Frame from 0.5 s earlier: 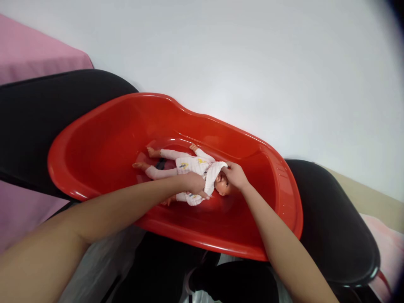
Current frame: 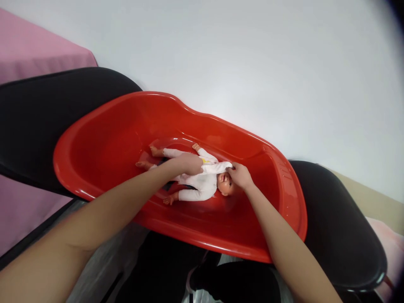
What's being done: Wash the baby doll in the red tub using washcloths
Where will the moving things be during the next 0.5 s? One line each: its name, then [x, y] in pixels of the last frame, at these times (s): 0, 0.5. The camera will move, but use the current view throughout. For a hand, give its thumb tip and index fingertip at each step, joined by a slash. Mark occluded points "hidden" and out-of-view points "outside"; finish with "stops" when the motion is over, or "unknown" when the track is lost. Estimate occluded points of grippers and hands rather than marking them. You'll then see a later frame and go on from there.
white washcloth: [213, 168] [203, 164]
right hand: [227, 169]/[228, 173] [229, 167]/[227, 164]

